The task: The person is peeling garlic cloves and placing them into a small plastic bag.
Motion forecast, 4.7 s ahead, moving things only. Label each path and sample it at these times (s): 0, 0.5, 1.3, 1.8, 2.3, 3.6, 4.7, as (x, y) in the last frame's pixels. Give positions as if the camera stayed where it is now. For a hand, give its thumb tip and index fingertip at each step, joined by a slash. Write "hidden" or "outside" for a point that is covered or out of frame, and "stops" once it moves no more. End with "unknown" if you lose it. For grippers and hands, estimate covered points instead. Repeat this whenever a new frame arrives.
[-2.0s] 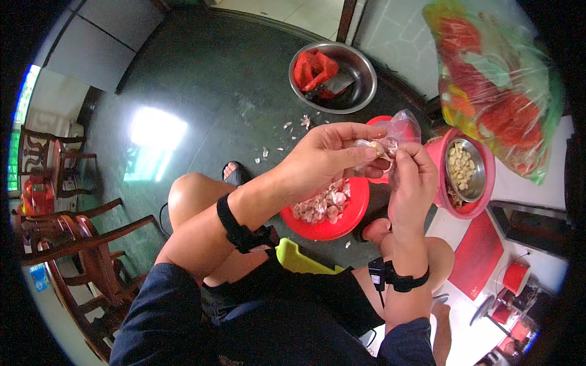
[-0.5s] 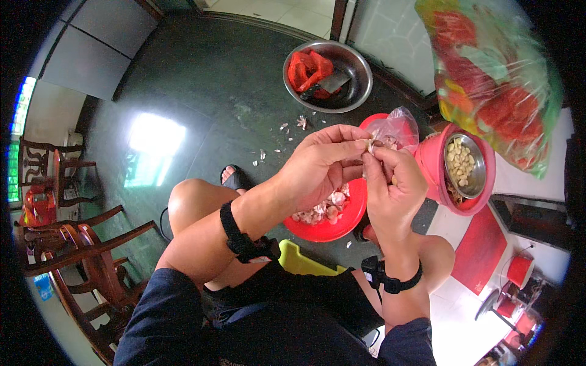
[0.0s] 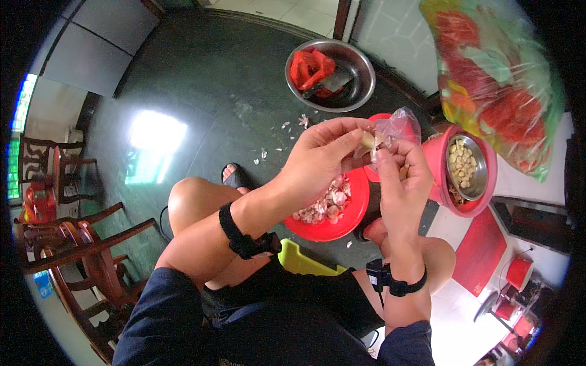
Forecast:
garlic clove: (369, 140) (372, 148) (369, 154) (370, 154) (378, 160) (356, 150) (366, 155)
peeled garlic clove: (404, 171) (396, 172) hidden hidden hidden (390, 179) (400, 180)
left hand: (357, 131)/(371, 123) (365, 146)/(377, 137) (365, 156)/(372, 142) (364, 145)/(377, 138) (374, 150)/(382, 144) (347, 136)/(365, 145) (356, 132)/(371, 148)
right hand: (381, 152)/(384, 149) (377, 157)/(378, 158) (377, 164)/(376, 166) (375, 164)/(369, 162) (379, 166)/(371, 166) (360, 159)/(364, 152) (376, 157)/(378, 153)

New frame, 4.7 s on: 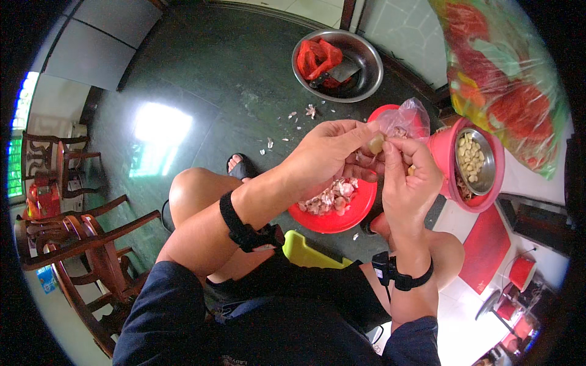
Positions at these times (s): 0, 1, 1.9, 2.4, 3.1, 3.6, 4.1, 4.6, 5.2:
left hand: (367, 120)/(382, 137) (369, 115)/(379, 135) (388, 146)/(391, 144) (369, 156)/(377, 136) (366, 165)/(376, 146) (367, 170)/(375, 142) (373, 165)/(380, 153) (366, 143)/(357, 138) (382, 132)/(387, 131)
right hand: (387, 146)/(389, 141) (383, 148)/(388, 140) (394, 149)/(396, 146) (390, 153)/(392, 143) (383, 142)/(372, 151) (478, 162)/(460, 151) (414, 130)/(372, 126) (358, 177)/(362, 177) (377, 151)/(382, 142)

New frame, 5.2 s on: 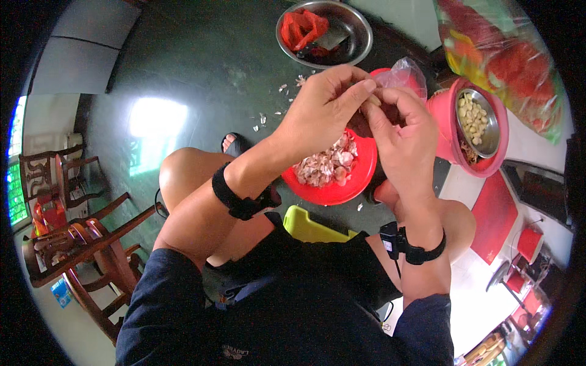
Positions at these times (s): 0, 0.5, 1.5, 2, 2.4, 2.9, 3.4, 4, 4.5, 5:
garlic clove: (373, 99) (382, 97) (375, 101) (379, 90) (378, 91) (371, 86) (381, 87) (373, 96) (364, 105) (359, 116)
left hand: (370, 87)/(376, 87) (357, 104)/(378, 81) (368, 109)/(371, 92) (379, 98)/(383, 88) (372, 93)/(392, 93) (369, 98)/(373, 84) (375, 94)/(379, 74) (361, 104)/(365, 89) (350, 111)/(360, 100) (340, 117)/(344, 110)
right hand: (367, 108)/(372, 98) (377, 105)/(383, 85) (387, 106)/(386, 101) (391, 100)/(387, 98) (396, 93)/(391, 76) (381, 91)/(377, 85) (395, 98)/(393, 80) (386, 103)/(386, 92) (376, 113)/(376, 103) (359, 126)/(362, 119)

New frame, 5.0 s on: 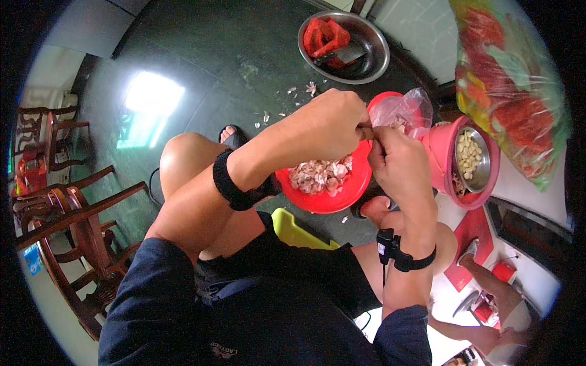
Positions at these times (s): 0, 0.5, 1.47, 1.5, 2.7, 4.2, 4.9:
garlic clove: (379, 137) (373, 146) (391, 126) (389, 125) (405, 90) (407, 112) (401, 135)
left hand: (360, 133)/(363, 128) (358, 148)/(364, 140) (380, 127)/(395, 115) (380, 127)/(395, 115) (406, 97)/(420, 86) (409, 109)/(409, 105) (405, 135)/(408, 139)
right hand: (374, 145)/(378, 139) (380, 153)/(379, 145) (399, 132)/(397, 129) (398, 132)/(397, 129) (426, 128)/(419, 124) (413, 129)/(417, 126) (413, 135)/(418, 130)

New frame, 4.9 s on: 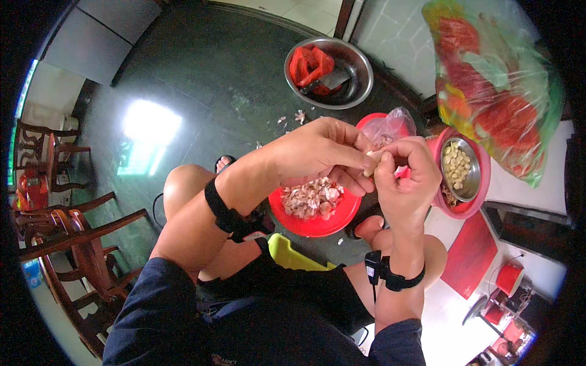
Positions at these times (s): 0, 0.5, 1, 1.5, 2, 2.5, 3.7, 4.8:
garlic clove: (373, 158) (373, 142) (373, 136) (373, 143) (372, 162) (370, 142) (373, 153) (372, 148)
left hand: (374, 159)/(380, 162) (365, 134)/(375, 132) (369, 130)/(373, 126) (367, 134)/(371, 133) (370, 144)/(376, 151) (365, 125)/(369, 134) (370, 150)/(375, 138) (367, 154)/(376, 140)
right hand: (385, 156)/(388, 152) (385, 156)/(391, 147) (381, 149)/(383, 144) (379, 153)/(385, 149) (390, 148)/(394, 145) (378, 156)/(384, 147) (378, 151)/(383, 149) (400, 156)/(394, 154)

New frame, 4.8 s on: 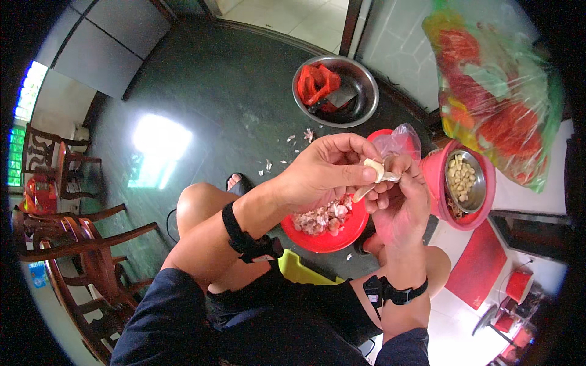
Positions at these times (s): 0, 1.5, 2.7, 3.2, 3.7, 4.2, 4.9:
garlic clove: (375, 168) (378, 169) (365, 159) (367, 150) (368, 155) (370, 156) (374, 157)
left hand: (369, 174)/(378, 160) (373, 175)/(377, 161) (360, 164)/(369, 127) (354, 145)/(366, 136) (366, 160)/(373, 146) (363, 157)/(367, 146) (370, 163)/(379, 149)
right hand: (401, 174)/(395, 172) (388, 173)/(386, 166) (375, 164)/(378, 159) (376, 166)/(383, 156) (380, 163)/(385, 164) (372, 167)/(377, 166) (383, 163)/(385, 158)

